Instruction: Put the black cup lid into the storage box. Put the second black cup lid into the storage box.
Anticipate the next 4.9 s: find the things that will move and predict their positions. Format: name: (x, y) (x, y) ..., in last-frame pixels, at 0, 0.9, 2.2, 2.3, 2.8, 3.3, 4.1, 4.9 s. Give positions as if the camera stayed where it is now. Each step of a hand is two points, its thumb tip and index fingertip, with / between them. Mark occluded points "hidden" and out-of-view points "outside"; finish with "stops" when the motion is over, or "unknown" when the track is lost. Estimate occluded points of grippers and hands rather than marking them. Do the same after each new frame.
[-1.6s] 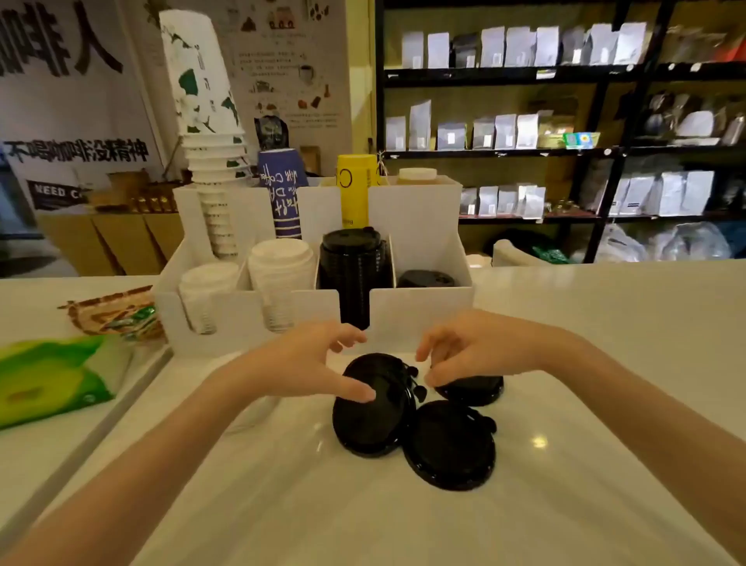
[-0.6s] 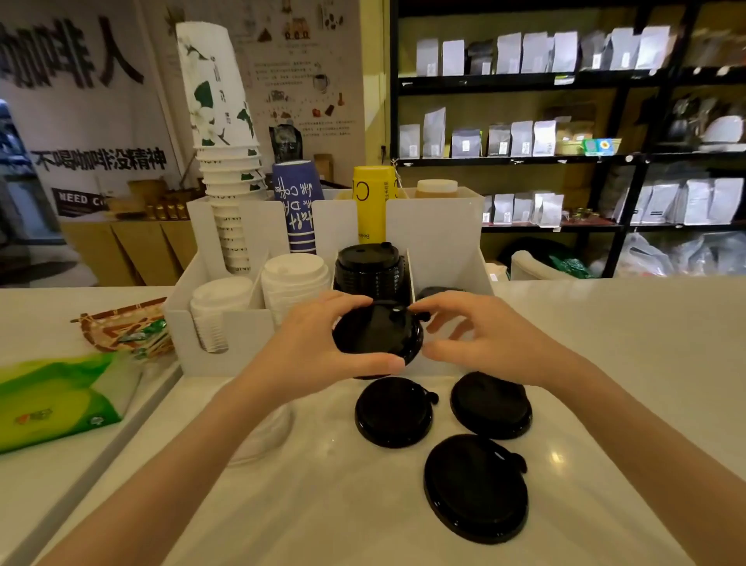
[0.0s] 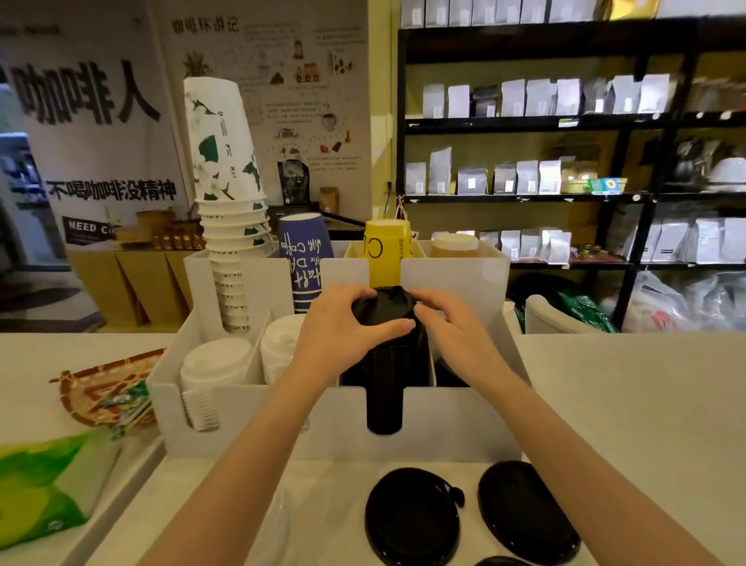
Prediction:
black cup lid: (411, 517) (411, 517) (393, 344) (387, 323) (379, 314) stops
left hand: (416, 320)/(382, 290) (412, 339)/(392, 292) (419, 381)/(388, 302) (411, 350)/(381, 290) (398, 328)/(371, 288) stops
right hand: (417, 301)/(404, 285) (434, 313)/(426, 293) (436, 306)/(414, 301) (429, 289)/(408, 275) (414, 290)/(395, 284) (424, 296)/(404, 311) (415, 308)/(402, 296) (422, 303)/(402, 307)

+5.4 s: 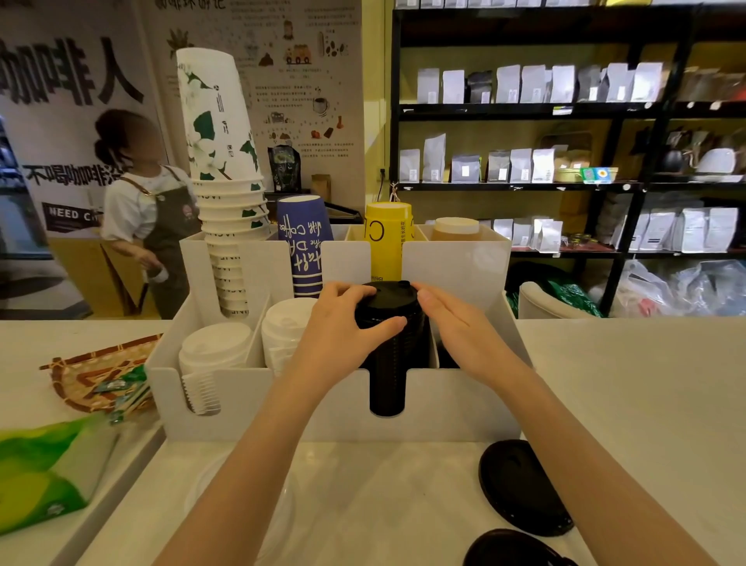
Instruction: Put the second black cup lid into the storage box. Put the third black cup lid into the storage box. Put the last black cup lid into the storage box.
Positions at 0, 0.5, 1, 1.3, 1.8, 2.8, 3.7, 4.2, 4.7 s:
black cup lid: (387, 299) (414, 314) (414, 314) (414, 314) (414, 314) hidden hidden hidden hidden
black cup lid: (521, 488) (521, 488) (540, 487) (545, 480) (477, 328) (385, 296) (392, 305) (392, 305) hidden
black cup lid: (515, 552) (515, 552) (515, 552) (515, 552) (515, 552) (515, 552) outside (498, 510) (424, 304)
left hand: (404, 313)/(378, 275) (447, 313)/(431, 281) (570, 526)/(515, 449) (579, 528)/(527, 462) (496, 360)/(453, 284) (393, 312)/(373, 277) outside/(513, 502) outside/(491, 433) (469, 340)/(406, 257)
right hand: (421, 290)/(410, 273) (475, 291)/(455, 289) (546, 437)/(531, 436) (544, 431)/(542, 447) (515, 283)/(489, 302) (427, 276)/(403, 290) (542, 476)/(509, 499) (532, 426)/(490, 439) (470, 243)/(443, 246)

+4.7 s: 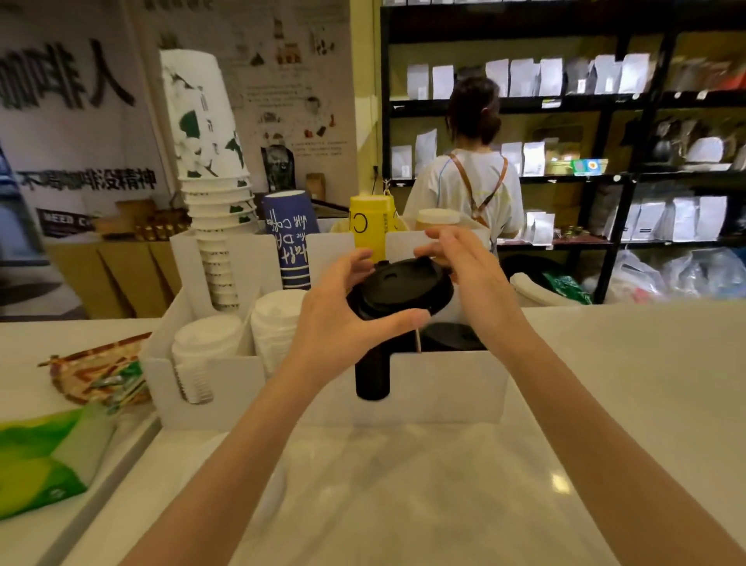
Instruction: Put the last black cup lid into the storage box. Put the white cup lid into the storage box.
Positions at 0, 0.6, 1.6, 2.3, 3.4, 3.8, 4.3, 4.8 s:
black cup lid: (402, 289) (369, 263) (366, 275) stops
small stack of white cup lids: (251, 484) (251, 484) (251, 484) (251, 484) (251, 484) (213, 478) (163, 434) (167, 297)
left hand: (439, 318)/(383, 245) (392, 280)/(356, 229) (383, 292)/(365, 250) (375, 292)/(359, 254) (270, 367)/(273, 327) (250, 536)/(218, 412) (219, 496)/(200, 386) (209, 326)/(187, 261)
right hand: (442, 229)/(417, 233) (410, 222)/(386, 221) (404, 245)/(388, 250) (404, 243)/(388, 252) (294, 364)/(279, 361) (257, 434)/(249, 428) (234, 384)/(215, 392) (208, 273)/(213, 263)

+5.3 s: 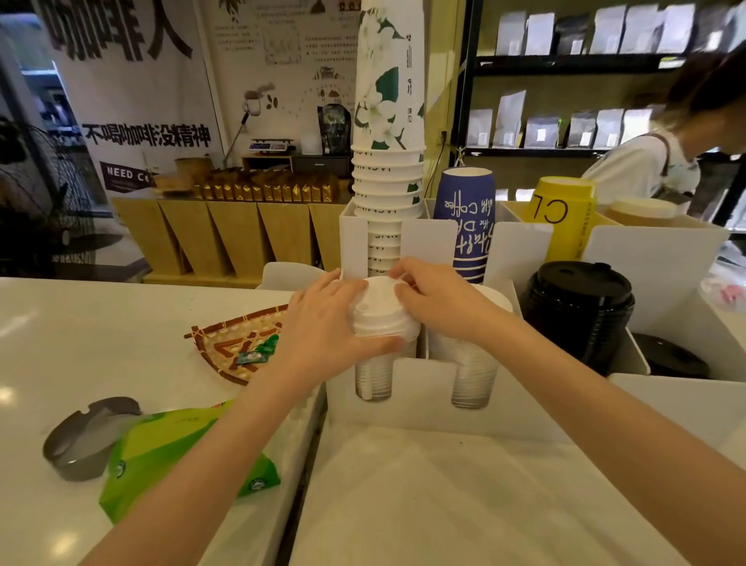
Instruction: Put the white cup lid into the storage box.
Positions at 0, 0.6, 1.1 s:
right hand: (395, 283)/(385, 269) (397, 288)/(384, 278) (392, 300)/(383, 283)

